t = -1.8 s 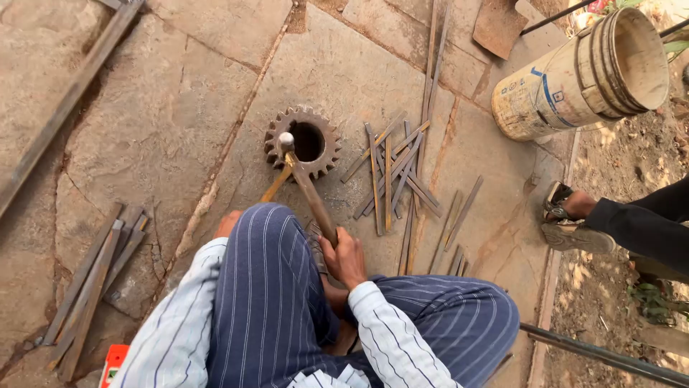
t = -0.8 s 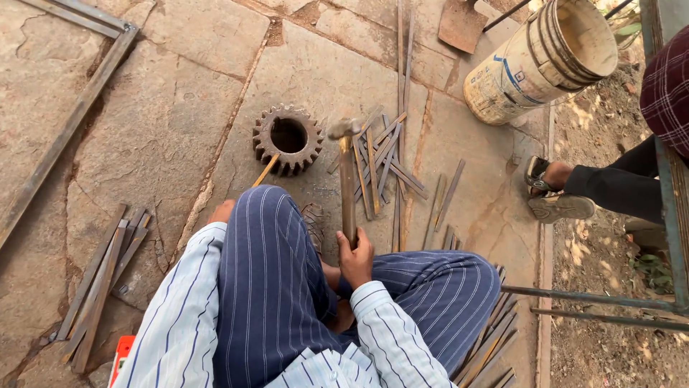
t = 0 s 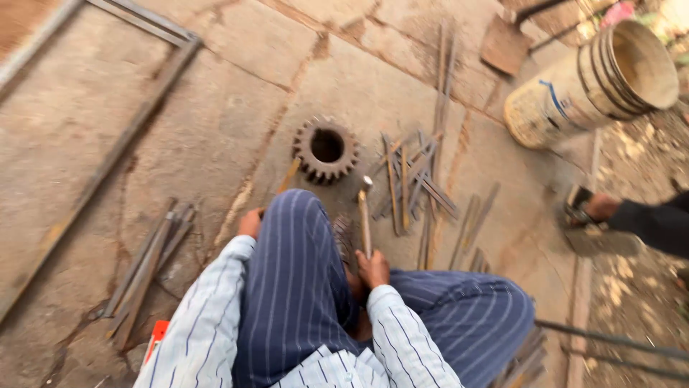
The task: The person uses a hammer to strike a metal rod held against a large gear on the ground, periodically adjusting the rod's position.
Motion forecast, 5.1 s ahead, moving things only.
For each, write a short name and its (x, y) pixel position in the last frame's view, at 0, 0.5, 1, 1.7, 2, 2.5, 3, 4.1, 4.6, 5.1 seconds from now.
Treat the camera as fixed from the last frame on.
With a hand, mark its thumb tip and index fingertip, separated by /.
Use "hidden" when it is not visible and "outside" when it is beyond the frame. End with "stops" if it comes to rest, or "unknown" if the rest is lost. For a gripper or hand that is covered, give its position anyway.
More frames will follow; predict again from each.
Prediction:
wooden-handled hammer: (365, 219) (363, 233) (358, 217) (372, 222) stops
rusty yellowish flat metal rod: (284, 181) (216, 332) (136, 328) hidden hidden hidden hidden (291, 200) (301, 201) (308, 175)
left hand: (273, 215)/(266, 213) (225, 349)/(212, 346) (153, 371)/(148, 369) outside (364, 295)/(351, 321) (458, 268)/(438, 292) (296, 202)/(304, 231) (298, 203)/(312, 204) (246, 158)/(232, 153) (287, 172)/(279, 167)
right hand: (356, 250)/(367, 256) (370, 261)/(379, 247) (382, 244)/(388, 233) (449, 322)/(450, 284) (323, 319)/(324, 301) (335, 318)/(334, 301) unknown

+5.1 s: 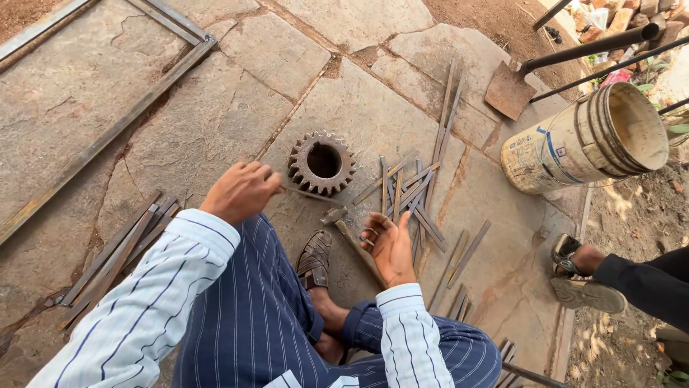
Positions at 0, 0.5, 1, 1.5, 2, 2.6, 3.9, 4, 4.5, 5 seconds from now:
wooden-handled hammer: (353, 242) (356, 244) (358, 230) (416, 239) (359, 187) (347, 242) (349, 246) (349, 245) (347, 246) (355, 254)
rusty yellowish flat metal rod: (296, 191) (275, 197) (280, 199) (289, 193) (284, 194) (281, 186) (333, 166) (338, 163) (340, 162) (328, 169)
left hand: (276, 186)/(270, 181) (245, 217)/(237, 225) (249, 229)/(245, 239) (255, 232)/(249, 233) (248, 232)/(244, 232) (239, 223)/(236, 222) (328, 173)/(340, 181) (335, 168)/(347, 177) (336, 167)/(344, 174) (317, 193)/(319, 207)
right hand: (400, 217)/(375, 222) (365, 285)/(381, 266) (381, 259)/(387, 256) (355, 227)/(358, 220) (333, 221)/(343, 218) (343, 278)/(354, 274) (343, 277)/(352, 275) (342, 278)/(351, 277) (340, 279)/(350, 277) (350, 286)/(354, 291)

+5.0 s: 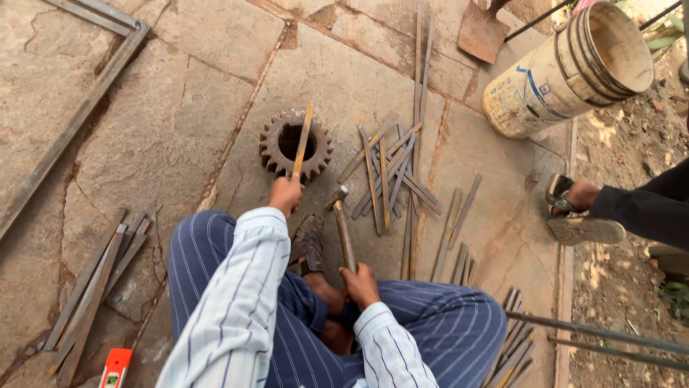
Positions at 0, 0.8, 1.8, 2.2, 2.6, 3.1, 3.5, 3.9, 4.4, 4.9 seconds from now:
wooden-handled hammer: (344, 232) (369, 152) (341, 144) (366, 102) (320, 147) (339, 205) (426, 115) (322, 145) (331, 219) (326, 213)
rusty yellowish flat metal rod: (303, 145) (302, 150) (295, 155) (293, 160) (292, 159) (292, 162) (287, 158) (288, 162) (308, 143) (304, 137)
left hand: (295, 173)/(300, 188) (292, 178)/(289, 190) (290, 193)/(289, 206) (289, 196)/(288, 207) (286, 196)/(284, 207) (284, 205)/(280, 210) (276, 201)/(274, 210) (275, 202)/(274, 210) (306, 164)/(322, 167) (298, 147)/(313, 148)
right hand: (344, 266)/(350, 270) (343, 198)/(347, 201) (324, 189)/(330, 193) (340, 168)/(341, 169) (320, 188)/(327, 200) (336, 243)/(339, 253) (372, 186)/(367, 177) (324, 187)/(329, 198) (324, 251)/(338, 249) (321, 251)/(335, 249)

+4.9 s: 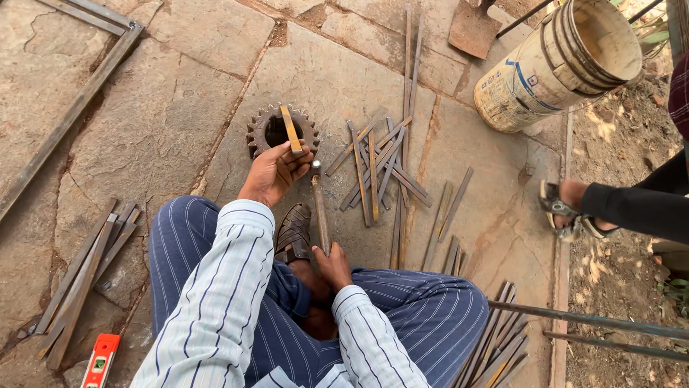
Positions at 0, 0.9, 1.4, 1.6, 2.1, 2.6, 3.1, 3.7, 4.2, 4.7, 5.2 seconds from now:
wooden-handled hammer: (321, 210) (324, 180) (317, 144) (325, 149) (335, 223) (335, 224) (338, 222) (337, 223) (337, 224) (347, 227) (349, 187)
rusty yellowish flat metal rod: (291, 130) (294, 139) (290, 145) (289, 138) (296, 65) (282, 151) (294, 143) (297, 134) (301, 135) (282, 149) (282, 144)
left hand: (285, 141)/(300, 142) (290, 173)/(297, 196) (286, 177)/(296, 201) (287, 175)/(294, 197) (288, 125)/(285, 120) (281, 171)/(293, 180) (285, 144)/(307, 153) (293, 138)/(313, 149) (295, 146)/(309, 155) (281, 169)/(288, 184) (282, 176)/(287, 190)
right hand: (315, 247)/(331, 246) (307, 217)/(312, 222) (305, 189)/(313, 195) (315, 196)/(321, 204) (330, 258)/(335, 267) (328, 262)/(334, 271) (331, 259)/(339, 268) (329, 260)/(338, 268) (330, 260)/(338, 268) (339, 263)/(348, 263) (308, 197)/(313, 192)

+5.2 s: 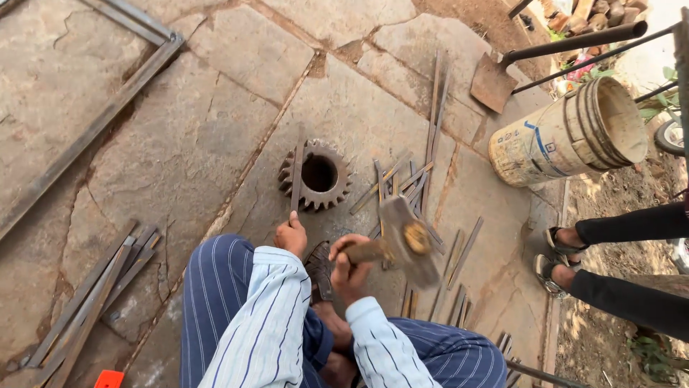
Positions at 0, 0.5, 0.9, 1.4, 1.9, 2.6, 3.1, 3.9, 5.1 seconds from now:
wooden-handled hammer: (382, 248) (372, 157) (326, 198) (360, 263) (355, 262) (375, 242) (359, 190) (346, 277) (342, 280)
rusty yellowish flat metal rod: (297, 178) (291, 193) (286, 197) (310, 191) (325, 174) (299, 185) (293, 188) (358, 172) (389, 227)
brown flat metal rod: (89, 316) (89, 316) (89, 316) (89, 316) (89, 316) (89, 316) (89, 316) (89, 316) (99, 301)
left hand: (294, 212)/(296, 225) (290, 237)/(294, 251) (286, 246)/(290, 259) (310, 231)/(320, 243) (339, 186)/(353, 205) (291, 229)/(286, 236) (283, 231)/(280, 240) (354, 222)/(341, 220) (86, 361)/(84, 359)
right hand: (339, 255)/(341, 246) (341, 220)/(345, 216) (325, 241)/(325, 254) (350, 296)/(354, 307) (343, 294)/(351, 300) (351, 284)/(354, 284) (336, 242)/(339, 246) (343, 312)/(356, 292) (347, 311)/(361, 293)

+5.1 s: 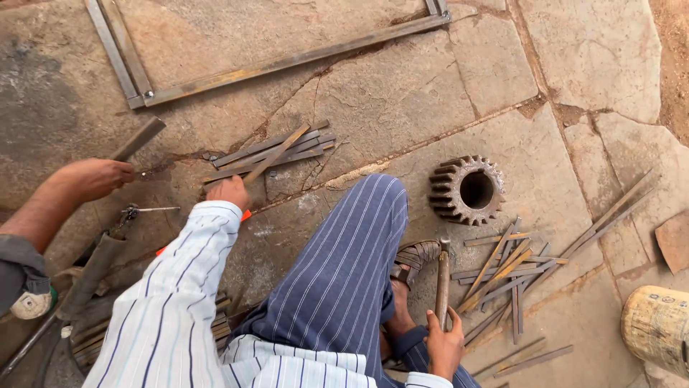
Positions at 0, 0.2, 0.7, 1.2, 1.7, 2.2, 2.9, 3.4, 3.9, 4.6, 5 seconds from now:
wooden-handled hammer: (442, 286) (443, 283) (443, 284) (537, 293) (516, 268) (448, 246) (427, 260) (444, 262) (611, 378) (506, 296) (451, 292)
brown flat metal rod: (271, 157) (281, 155) (384, 170) (405, 201) (404, 204) (406, 204) (550, 35) (416, 184) (408, 213) (428, 173) (502, 167)
left hand: (240, 187)/(238, 185) (263, 181)/(267, 199) (357, 200)/(345, 196) (350, 213)/(348, 208) (348, 212)/(343, 210) (349, 208)/(341, 208) (482, 44)/(499, 86) (384, 190)/(381, 185) (365, 211)/(365, 208) (398, 185)/(395, 180) (480, 189)/(472, 198)
right hand: (430, 310)/(447, 308) (430, 310)/(450, 306) (429, 310)/(440, 307) (481, 319)/(480, 306) (469, 305)/(457, 299) (434, 288)/(425, 296) (415, 296)/(402, 304) (424, 297)/(415, 304) (526, 324)/(517, 302) (461, 318)/(458, 320) (426, 310)/(420, 317)

